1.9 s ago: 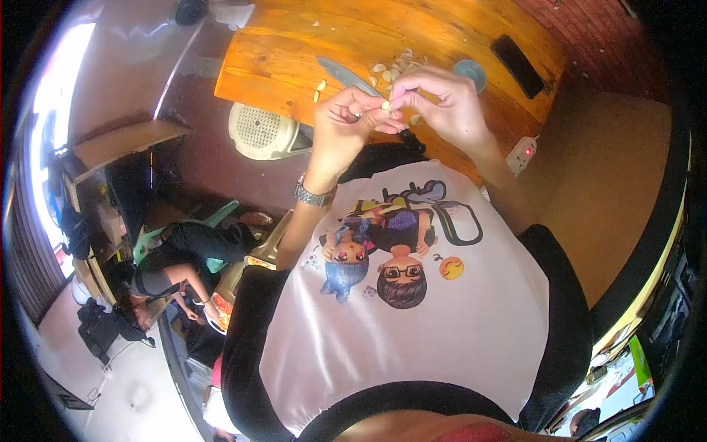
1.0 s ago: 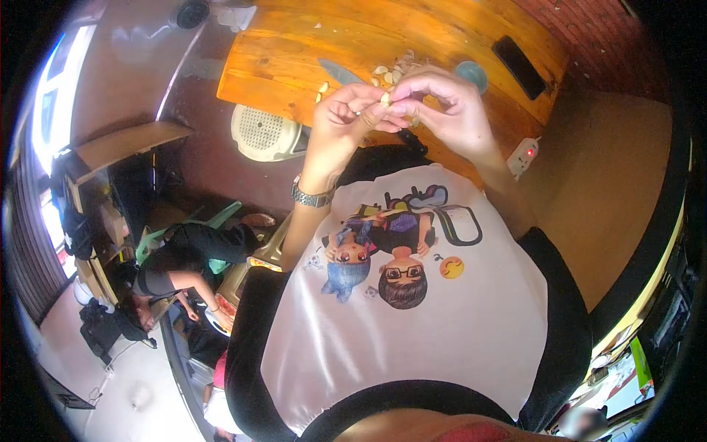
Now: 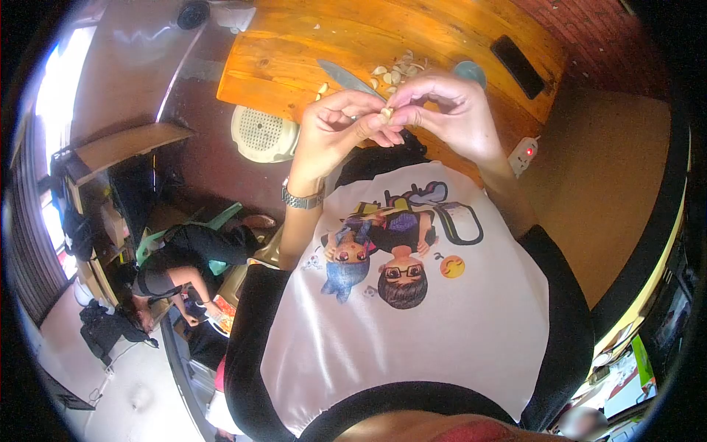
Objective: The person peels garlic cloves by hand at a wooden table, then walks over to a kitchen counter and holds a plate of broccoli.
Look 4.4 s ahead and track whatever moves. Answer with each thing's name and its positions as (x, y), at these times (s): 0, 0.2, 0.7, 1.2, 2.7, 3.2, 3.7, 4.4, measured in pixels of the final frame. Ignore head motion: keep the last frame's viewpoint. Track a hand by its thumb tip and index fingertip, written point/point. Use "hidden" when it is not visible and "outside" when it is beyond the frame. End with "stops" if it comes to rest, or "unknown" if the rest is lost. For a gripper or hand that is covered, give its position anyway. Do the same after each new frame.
small garlic clove: (387, 113) (384, 113) (388, 128) (396, 129) (388, 122) (390, 126) (394, 127) hidden
left hand: (380, 115)/(385, 109) (380, 117)/(383, 112) (390, 128)/(376, 130) (393, 123)/(381, 128) (386, 119)/(372, 127) (387, 123)/(380, 131) (388, 121)/(381, 129) (354, 113)/(366, 122)
right hand: (396, 116)/(394, 103) (398, 115)/(396, 104) (401, 118)/(403, 116) (401, 112)/(402, 108) (405, 116)/(401, 107) (402, 123)/(401, 112) (404, 119)/(402, 110) (379, 106)/(380, 101)

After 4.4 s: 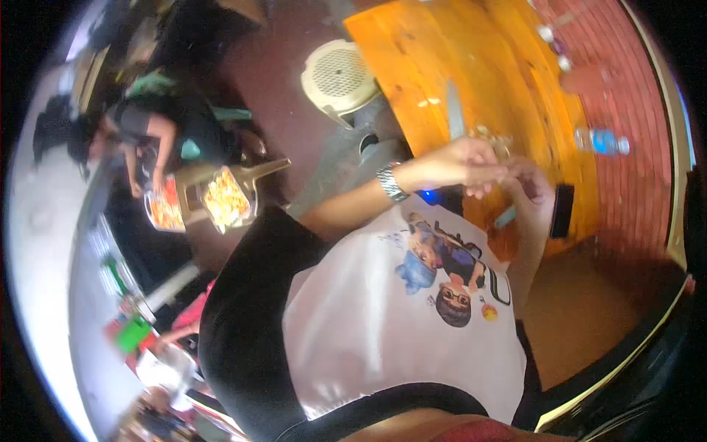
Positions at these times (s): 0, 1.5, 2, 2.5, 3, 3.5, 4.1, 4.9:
small garlic clove: hidden hidden (351, 145) (376, 180) (387, 121) (498, 224) (517, 170) (513, 148)
cream plastic stool: (339, 77) (368, 98) (371, 177) (370, 195) hidden hidden hidden hidden
left hand: (500, 168)/(494, 177) (371, 132)/(373, 133) (361, 229)/(355, 229) (343, 217)/(340, 219) (387, 163)/(380, 167) (434, 187)/(416, 183) (447, 205)/(436, 203) (521, 162)/(523, 160)
right hand: (506, 175)/(510, 173) (448, 168)/(452, 171) (347, 141)/(351, 142) (373, 176)/(376, 177) (385, 118)/(386, 117) (504, 234)/(508, 234) (525, 178)/(525, 176) (524, 187)/(527, 186)

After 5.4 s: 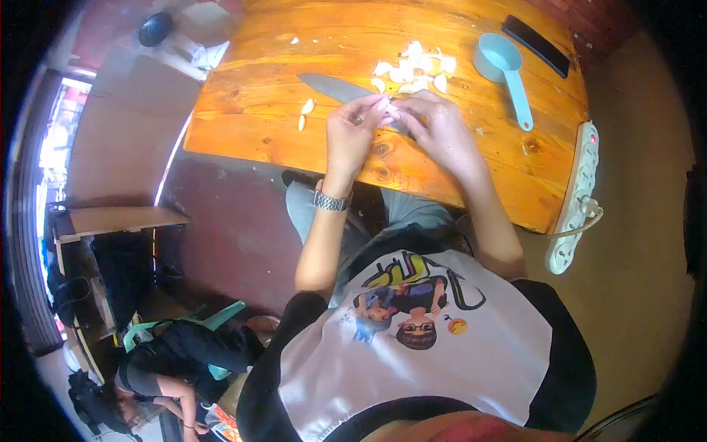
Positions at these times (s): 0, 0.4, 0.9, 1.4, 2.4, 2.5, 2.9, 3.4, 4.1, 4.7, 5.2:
small garlic clove: (388, 105) (389, 112) hidden hidden (325, 112) stops
black-handled kitchen knife: (348, 93) (348, 93) (390, 106) (402, 112) stops
plump garlic clove: hidden hidden hidden hidden (413, 48) (414, 50) (412, 59) (418, 57) (430, 39) (435, 46) (439, 48)
left hand: (384, 107)/(386, 99) (387, 113)/(390, 107) (333, 97)/(327, 83) (389, 69)/(390, 63) (411, 51)/(410, 50) (412, 52)/(411, 52) (415, 54)/(413, 57) (412, 54)/(416, 52) (430, 37)/(433, 33) (435, 44)/(433, 40) (435, 48)/(435, 39)
right hand: (404, 115)/(401, 108) (413, 119)/(409, 110) (417, 132)/(418, 109) (395, 81)/(395, 63) (426, 65)/(420, 58) (423, 67)/(420, 61) (418, 73)/(427, 75) (422, 65)/(431, 68) (455, 58)/(461, 63) (447, 55)/(442, 56) (449, 56)/(450, 60)

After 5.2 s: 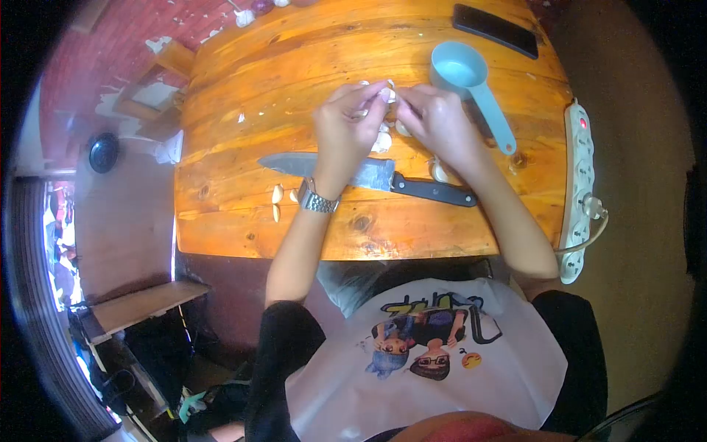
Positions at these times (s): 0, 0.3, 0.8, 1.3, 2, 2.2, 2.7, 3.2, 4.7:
plump garlic clove: (387, 95) (381, 94) (390, 92) (381, 89) (382, 104) (382, 127) (371, 129) (369, 114) (359, 112)
left hand: (382, 98)/(379, 85) (377, 97)/(380, 83) (382, 108)/(390, 96) (379, 94)/(379, 76) (383, 116)/(374, 109) (378, 128)/(372, 119) (367, 129)/(361, 120) (363, 120)/(359, 108) (359, 118)/(358, 105)
right hand: (400, 102)/(403, 103) (400, 103)/(405, 105) (405, 91)/(413, 94) (397, 93)/(387, 98) (400, 126)/(395, 116) (402, 139)/(392, 128) (393, 146)/(386, 133) (396, 121)/(386, 106) (386, 117)/(378, 101)

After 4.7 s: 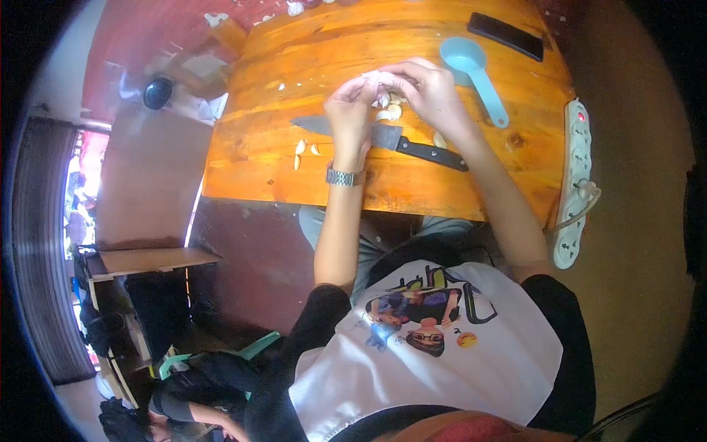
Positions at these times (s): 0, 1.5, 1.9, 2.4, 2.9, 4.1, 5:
plump garlic clove: (373, 77) (375, 79) (385, 77) (391, 75) hidden (290, 155) (290, 155)
left hand: (374, 83)/(374, 74) (370, 88)/(367, 73) (378, 85)/(379, 81) (371, 86)/(371, 83) (353, 90)/(352, 81) (389, 97)/(386, 80) (375, 98)/(382, 88)
right hand: (392, 81)/(388, 69) (384, 72)/(381, 70) (394, 75)/(384, 69) (392, 79)/(381, 71) (285, 131)/(281, 129) (402, 93)/(393, 86) (395, 96)/(393, 94)

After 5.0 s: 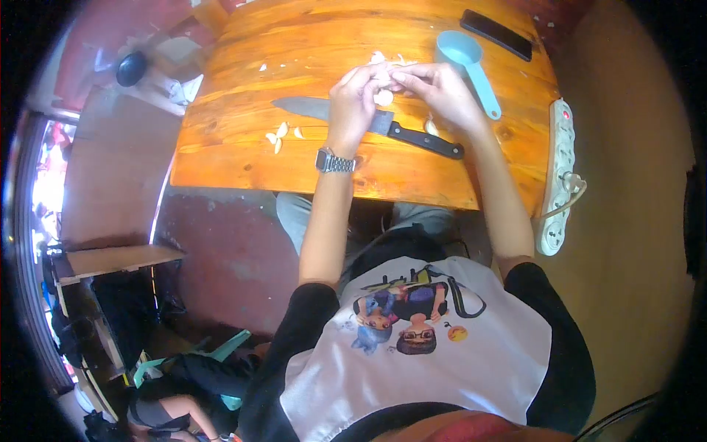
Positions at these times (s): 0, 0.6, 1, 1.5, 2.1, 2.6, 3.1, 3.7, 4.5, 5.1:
left hand: (373, 80)/(381, 70) (377, 89)/(394, 73) (378, 84)/(389, 71) (374, 66)/(379, 52) (379, 76)/(385, 63) (375, 71)/(379, 57) (373, 68)/(376, 53) (373, 67)/(375, 58) (381, 77)/(387, 74) (381, 80)/(386, 77)
right hand: (397, 78)/(391, 78) (400, 91)/(406, 94) (407, 80)/(404, 79) (405, 68)/(407, 56) (398, 77)/(398, 65) (398, 79)/(399, 70) (396, 75)/(396, 61) (396, 75)/(392, 54) (411, 82)/(386, 56) (410, 87)/(381, 63)

